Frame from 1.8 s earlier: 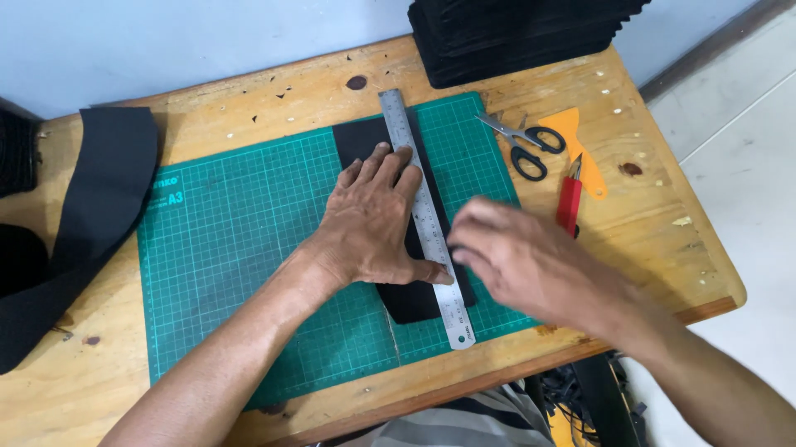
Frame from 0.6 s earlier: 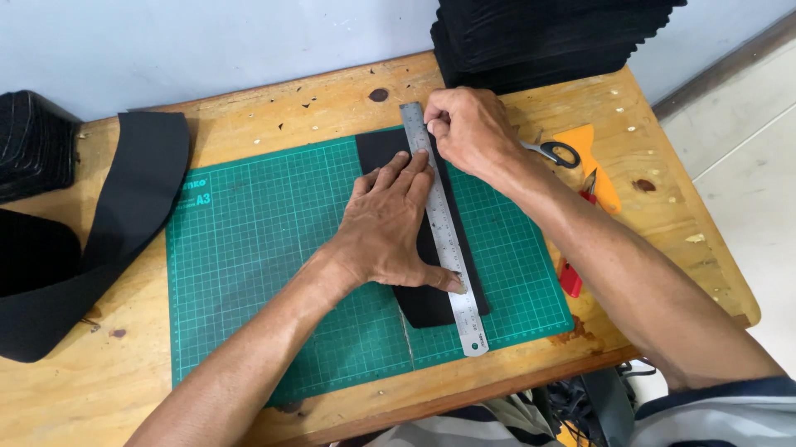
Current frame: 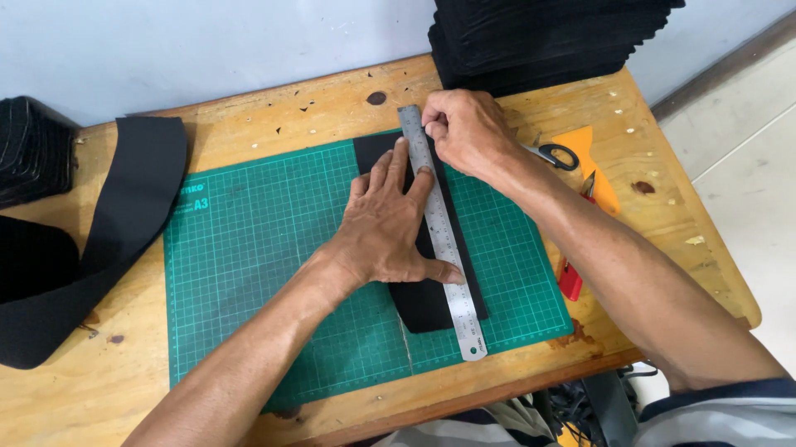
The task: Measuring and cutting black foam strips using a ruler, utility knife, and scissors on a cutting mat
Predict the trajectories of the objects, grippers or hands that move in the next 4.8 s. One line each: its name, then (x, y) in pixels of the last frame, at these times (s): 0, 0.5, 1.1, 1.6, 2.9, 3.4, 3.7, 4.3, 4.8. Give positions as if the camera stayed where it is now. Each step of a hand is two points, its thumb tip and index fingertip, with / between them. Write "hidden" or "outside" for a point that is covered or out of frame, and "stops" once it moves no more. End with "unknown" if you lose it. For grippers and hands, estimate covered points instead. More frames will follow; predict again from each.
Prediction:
red utility knife: (577, 245) (577, 245) (577, 245) (577, 245) (577, 245) (577, 245) (577, 245) (703, 220) (519, 147)
right hand: (432, 125)/(428, 133) (434, 126)/(427, 132) (444, 156)/(437, 145) (487, 305)/(495, 318) (432, 134)/(416, 118) (450, 167)/(442, 156) (627, 216)/(569, 206) (631, 213)/(683, 194) (476, 149)/(488, 130)

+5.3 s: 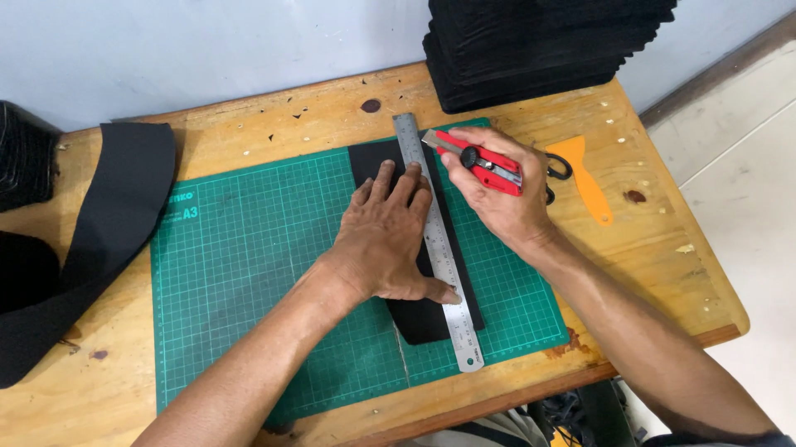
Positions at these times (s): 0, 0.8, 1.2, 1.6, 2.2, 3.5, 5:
red utility knife: (479, 161) (462, 171) (450, 180) (449, 184) (449, 190) (461, 209) (513, 365)
right hand: (445, 155)/(450, 134) (433, 159)/(437, 137) (422, 170)/(424, 147) (424, 176)/(425, 151) (427, 178)/(426, 153) (438, 195)/(438, 173) (480, 336)/(482, 314)

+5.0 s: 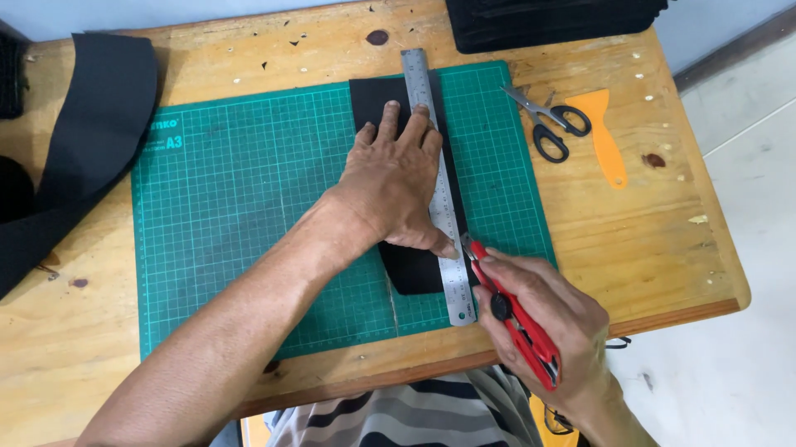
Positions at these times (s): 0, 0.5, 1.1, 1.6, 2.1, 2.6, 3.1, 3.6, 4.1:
red utility knife: (512, 317) (522, 367) (553, 221) (478, 109) (472, 112) (482, 159) (488, 220) (522, 364) (622, 264)
right hand: (479, 287)/(484, 265) (490, 327)/(488, 305) (501, 206)/(519, 170) (445, 100)/(455, 70) (437, 104)/(448, 72) (451, 146)/(456, 112) (455, 208)/(455, 176) (487, 326)/(483, 300) (619, 252)/(610, 217)

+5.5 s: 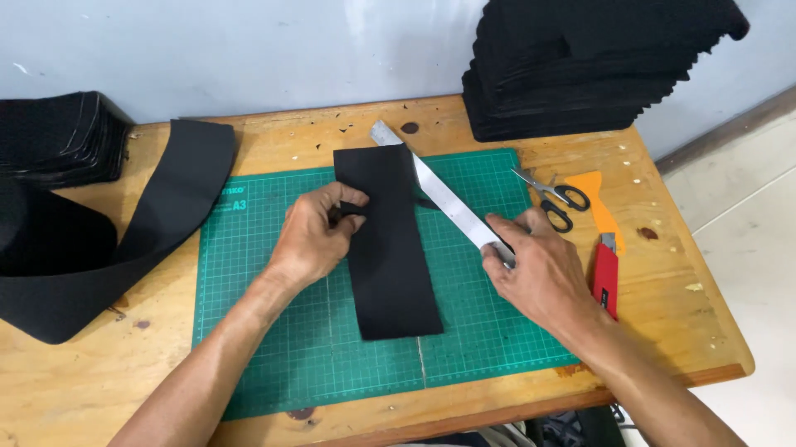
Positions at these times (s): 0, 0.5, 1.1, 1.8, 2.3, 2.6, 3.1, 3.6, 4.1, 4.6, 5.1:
steel ruler: (450, 204) (376, 210) (376, 210) (376, 210) (372, 202) (373, 208) (481, 175) (486, 182) stops
black rectangular foam piece: (387, 242) (323, 220) (291, 179) (260, 100) (254, 100) (258, 100) (255, 90) (302, 88) (259, 58) (273, 69) (308, 122)
black-handled scissors: (551, 196) (551, 196) (557, 197) (440, 201) (442, 204) (442, 204) (442, 204) (443, 216) (432, 204) (414, 224) (414, 226)
left hand: (357, 224)/(366, 205) (309, 197)/(298, 175) (291, 162)/(259, 120) (267, 110)/(246, 71) (283, 124)/(240, 58) (285, 118)/(267, 89) (298, 129)/(262, 79) (345, 171)/(332, 121) (321, 152)/(306, 117) (329, 157)/(316, 125) (337, 163)/(314, 135)
right hand: (487, 253)/(486, 225) (522, 221)/(519, 217) (553, 214)/(573, 202) (449, 215)/(454, 196) (413, 257)/(422, 234) (410, 253)/(414, 264) (535, 230)/(541, 238) (453, 233)/(471, 222) (424, 250)/(444, 237) (425, 246)/(426, 265) (421, 238)/(431, 267)

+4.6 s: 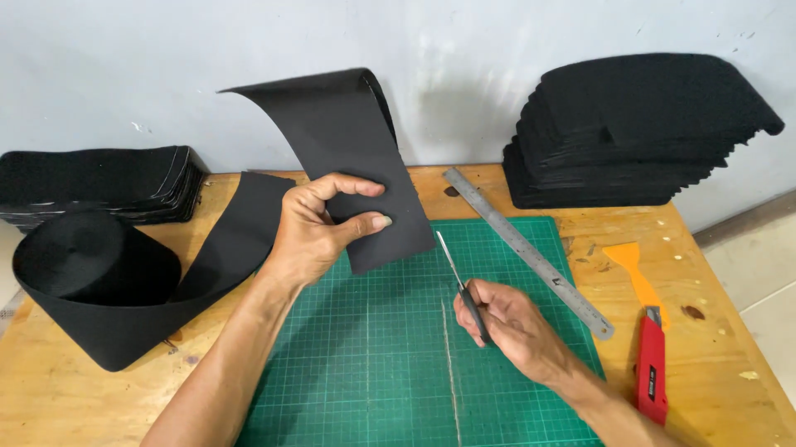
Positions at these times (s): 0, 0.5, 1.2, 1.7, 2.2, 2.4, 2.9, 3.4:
black rectangular foam piece: (351, 147) (374, 191) (381, 193) (389, 204) (391, 208) (391, 207) (394, 207) (399, 210)
left hand: (387, 221)/(378, 192) (393, 226)/(376, 201) (398, 225)/(365, 144) (401, 227)/(372, 149) (402, 228)/(375, 151) (403, 229)/(376, 152) (405, 233)/(384, 155) (409, 238)/(390, 162)

